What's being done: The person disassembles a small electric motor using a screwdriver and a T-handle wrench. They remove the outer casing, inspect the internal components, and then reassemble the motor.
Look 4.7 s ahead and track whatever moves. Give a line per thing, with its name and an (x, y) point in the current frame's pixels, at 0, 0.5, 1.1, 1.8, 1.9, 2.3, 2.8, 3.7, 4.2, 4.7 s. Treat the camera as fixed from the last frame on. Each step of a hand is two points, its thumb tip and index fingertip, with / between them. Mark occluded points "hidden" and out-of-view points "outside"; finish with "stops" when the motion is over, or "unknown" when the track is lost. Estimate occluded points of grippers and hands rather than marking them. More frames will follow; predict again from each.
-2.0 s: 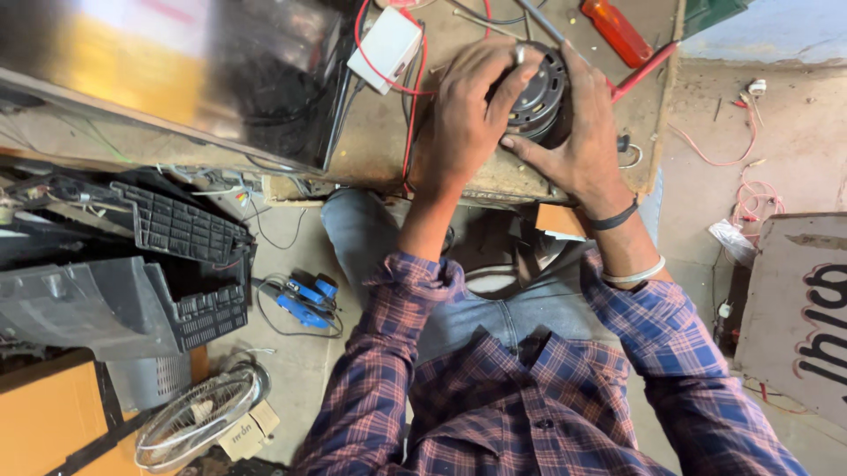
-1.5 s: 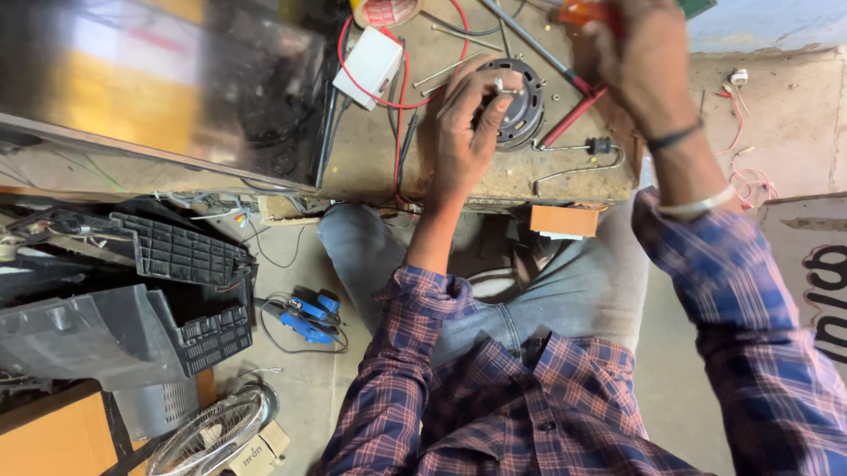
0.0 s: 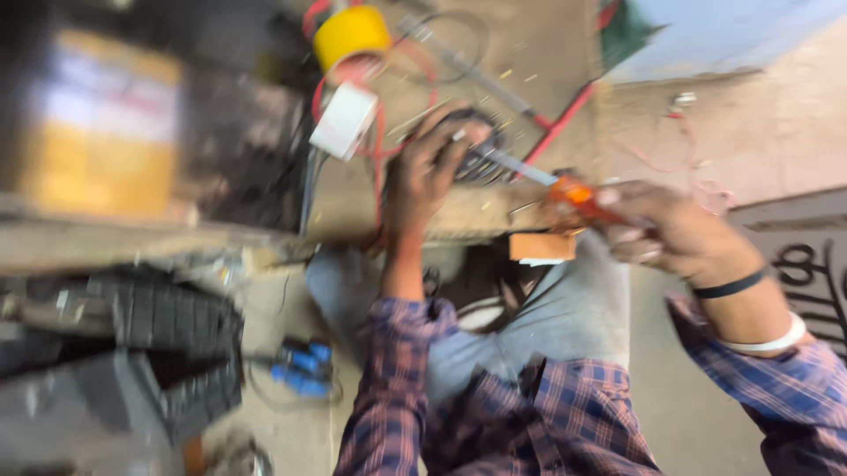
orange-handled screwdriver: (566, 190) (566, 196) (576, 198) (565, 190) (574, 186) (605, 147) (529, 81) (552, 111) stops
black perforated motor front cover: (474, 143) (455, 153) (438, 153) (450, 156) (455, 157) (444, 156) (444, 156) (432, 163) (433, 159) (427, 173)
green rotor with steel shaft: (452, 137) (436, 144) (414, 142) (427, 144) (429, 144) (428, 149) (428, 149) (424, 157) (425, 146) (417, 162)
left hand: (468, 138)/(478, 135) (466, 142)/(468, 144) (449, 155)/(449, 141) (464, 154)/(477, 126) (468, 154)/(479, 122) (397, 93)/(386, 75) (408, 117)/(409, 93) (448, 127)/(441, 107) (438, 145)/(424, 114) (449, 161)/(428, 120)
right hand: (604, 194)/(584, 223) (574, 214)/(581, 202) (570, 216)/(579, 193) (571, 204)/(570, 187) (578, 203)/(579, 183) (613, 168)/(607, 150) (508, 123)/(519, 87) (425, 215)/(450, 112) (430, 205)/(446, 122) (422, 208)/(427, 134)

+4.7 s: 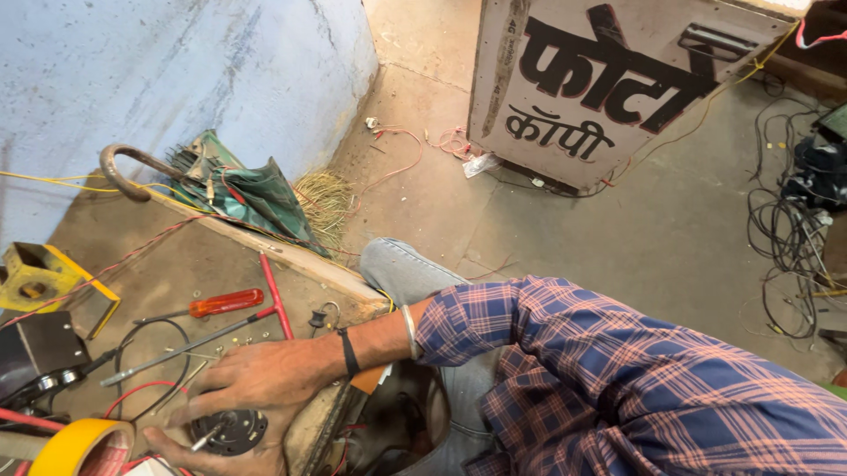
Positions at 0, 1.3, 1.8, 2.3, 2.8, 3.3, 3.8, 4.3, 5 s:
black perforated motor front cover: (229, 428) (221, 433) (221, 381) (222, 333) stops
green rotor with steel shaft: (208, 438) hidden (257, 371) (254, 380) (243, 397) (245, 396) hidden hidden (226, 432)
green stator with copper windings: hidden hidden (262, 371) (258, 382) (247, 400) (249, 399) (251, 409) (253, 417) hidden
left hand: (234, 398)/(178, 403) (282, 394)/(182, 415) (311, 365)/(207, 381) (313, 365)/(196, 384) (260, 411)/(226, 410) (226, 427)/(209, 428) (408, 346)/(408, 319) (475, 330)/(492, 304) (297, 380)/(209, 409)
right hand: (262, 449)/(179, 423) (249, 468)/(175, 435) unknown

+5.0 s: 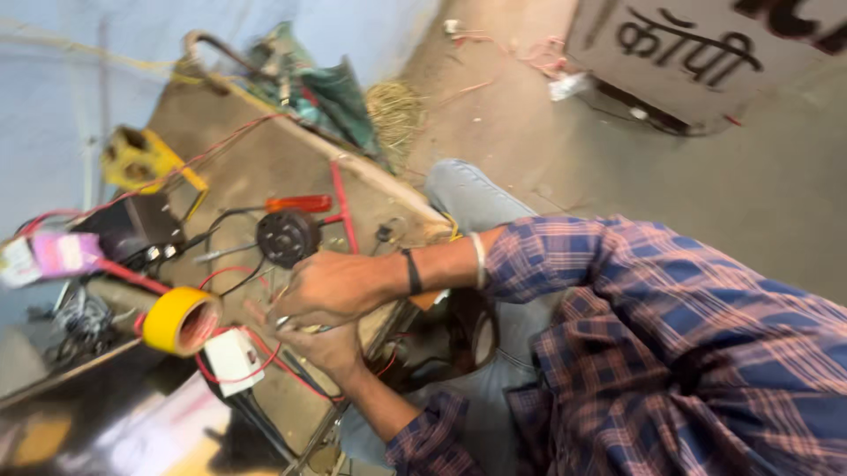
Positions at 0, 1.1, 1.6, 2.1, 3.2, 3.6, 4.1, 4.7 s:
green rotor with steel shaft: (286, 321) (323, 218) (401, 255) (411, 305) (354, 341) (319, 338) (340, 355) (281, 354)
green stator with copper windings: hidden (316, 293) (289, 314) (289, 314) (289, 314) (289, 314) (289, 314) (307, 300)
left hand: (350, 287)/(273, 299) (358, 289)/(269, 297) (394, 302)/(367, 302) (394, 347)/(379, 338) (329, 374)/(324, 368) (314, 378)/(310, 365) (323, 390)/(316, 366) (271, 352)/(239, 385)
right hand: (298, 332)/(278, 323) (319, 167)/(302, 169) (405, 188)/(391, 209) (424, 289)/(424, 274) (395, 297)/(389, 285) (329, 301)/(311, 279) (369, 320)/(362, 309) (350, 314)/(294, 251)

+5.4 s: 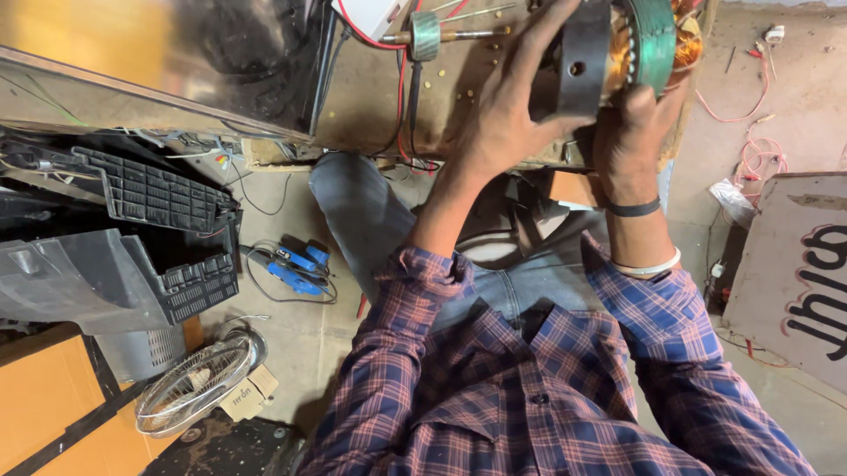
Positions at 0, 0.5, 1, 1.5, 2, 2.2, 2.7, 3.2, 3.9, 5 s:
green stator with copper windings: (651, 45) (619, 18) (632, 14) (616, 29) (650, 9) (613, 31) (626, 41) (629, 49) (701, 27) (782, 223)
black cup-shaped motor rear cover: (582, 59) (519, 34) (537, 38) (504, 39) (544, 37) (482, 48) (540, 23) (527, 43) (479, 10) hidden
left hand: (594, 122)/(557, 6) (541, 102)/outside (557, 93)/outside (480, 61)/(497, 1) (509, 36)/(505, 17) (472, 33)/(456, 16) (451, 15)/outside (561, 109)/outside (525, 27)/outside unknown
right hand: (643, 101)/(658, 29) outside (639, 0)/outside (611, 34)/(629, 1) (628, 60)/outside (563, 69)/(631, 3) (581, 74)/(632, 12) (598, 87)/(628, 12) (731, 67)/outside (831, 247)/(773, 203)

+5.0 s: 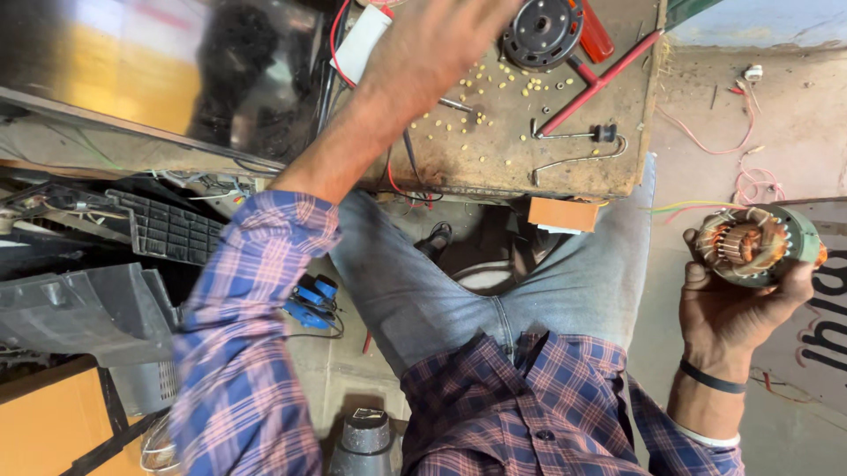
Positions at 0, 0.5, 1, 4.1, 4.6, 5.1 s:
green stator with copper windings: (757, 246) (714, 234) (694, 240) (695, 253) (483, 188) (350, 98)
black cup-shaped motor rear cover: hidden (464, 14) (433, 1) (433, 1) hidden hidden
right hand: (812, 269)/(753, 228) (782, 262)/(704, 220) (745, 263)/(690, 225) (738, 274)/(687, 233) (513, 228)/(530, 164) (436, 173)/(469, 104)

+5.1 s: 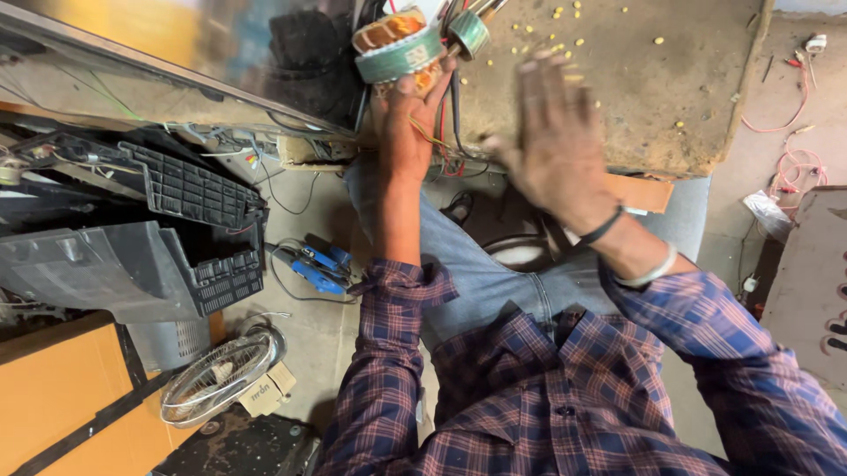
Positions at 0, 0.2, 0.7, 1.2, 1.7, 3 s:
green stator with copper windings: (398, 50) (418, 52) (395, 44) (397, 35) (377, 47) (405, 79)
left hand: (412, 83)/(409, 43) (434, 87)/(418, 44) (390, 72)/(417, 35) (380, 69)/(417, 11) (338, 71)/(395, 13) (370, 122)/(427, 39)
right hand: (488, 140)/(532, 63) (529, 108)/(594, 33) (472, 123)/(518, 46) (477, 127)/(473, 61) (456, 121)/(453, 100) (504, 146)/(529, 81)

